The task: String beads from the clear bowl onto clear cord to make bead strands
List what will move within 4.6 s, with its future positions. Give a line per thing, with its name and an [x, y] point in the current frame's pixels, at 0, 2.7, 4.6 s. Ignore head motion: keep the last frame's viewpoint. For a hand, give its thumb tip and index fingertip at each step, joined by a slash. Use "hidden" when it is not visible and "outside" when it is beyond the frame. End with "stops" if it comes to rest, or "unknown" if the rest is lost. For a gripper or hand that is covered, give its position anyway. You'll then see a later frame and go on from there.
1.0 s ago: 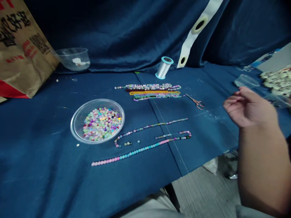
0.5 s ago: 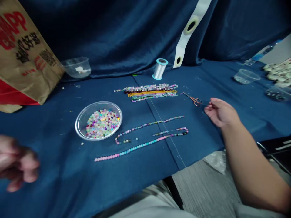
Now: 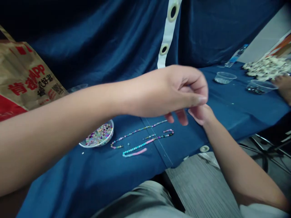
pink, blue and multicolored bead strand on clear cord: [149, 137] [161, 132] [166, 127]
right hand: [195, 97]/[192, 97] [186, 90]/[182, 90] [181, 92]/[177, 92]

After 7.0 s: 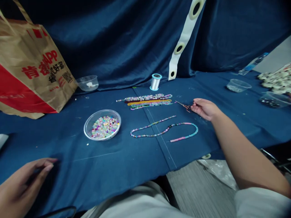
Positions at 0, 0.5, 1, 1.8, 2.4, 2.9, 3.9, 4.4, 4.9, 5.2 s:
right hand: [196, 97]/[192, 97] [196, 100]/[194, 100] [199, 104]/[200, 102] [183, 114]/[180, 110] [186, 108]/[185, 106] [190, 109]/[189, 108] [195, 107]/[195, 107] [201, 107]/[201, 106] [208, 107]/[207, 108] [211, 110]/[210, 111]

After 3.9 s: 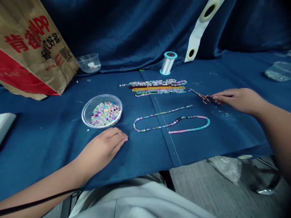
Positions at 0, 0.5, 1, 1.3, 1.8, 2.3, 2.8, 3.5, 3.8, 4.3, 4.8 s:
left hand: [125, 140]/[127, 139] [115, 141]/[116, 139] [106, 146]/[106, 143] [102, 147]/[104, 140] [146, 140]/[151, 132] [148, 121]/[150, 119] [147, 128]/[149, 124] [140, 136]/[143, 138] [140, 135]/[143, 137] [121, 130]/[130, 129] [127, 119]/[130, 122]
right hand: [214, 97]/[213, 97] [222, 97]/[222, 97] [232, 97]/[230, 99] [235, 102]/[233, 103] [218, 115]/[216, 109] [199, 121]/[198, 115] [195, 116]/[196, 113] [166, 139]/[159, 133] [145, 140]/[142, 133] [144, 138]/[144, 136] [165, 134]/[161, 131]

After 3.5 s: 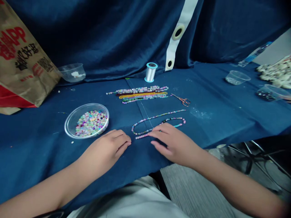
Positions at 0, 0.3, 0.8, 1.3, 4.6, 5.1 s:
left hand: [128, 142]/[131, 144] [127, 141]/[131, 142] [107, 138]/[116, 136] [113, 126]/[116, 130] unknown
right hand: [152, 142]/[146, 137] [133, 146]/[131, 139] [133, 144]/[133, 142] [150, 137]/[148, 135] [208, 98]/[206, 97] [222, 83]/[217, 83]

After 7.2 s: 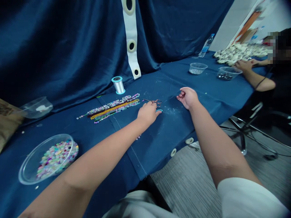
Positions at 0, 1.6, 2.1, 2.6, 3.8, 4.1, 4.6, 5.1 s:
pink, blue and multicolored bead strand on clear cord: [143, 123] [145, 130] [132, 135] [132, 133] [119, 139] [116, 139] [117, 137] [119, 135]
left hand: [160, 112]/[156, 108] [105, 166]/[96, 169] [109, 152]/[99, 153] [113, 148]/[108, 146] [115, 148]/[113, 142] [115, 146]/[115, 143] [111, 150]/[110, 147] [107, 151]/[108, 148]

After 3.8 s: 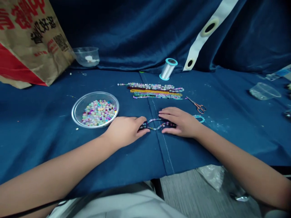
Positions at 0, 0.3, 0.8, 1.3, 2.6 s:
pink, blue and multicolored bead strand on clear cord: [163, 125] [159, 123] [162, 122] [165, 121] [161, 117]
left hand: [146, 129]/[143, 121] [147, 127]/[145, 123] [142, 128]/[139, 124] [139, 128]/[137, 125] [120, 138]/[125, 136]
right hand: [161, 130]/[156, 118] [152, 127]/[150, 119] [157, 127]/[154, 120] [171, 125]/[168, 117] [206, 125]/[207, 120]

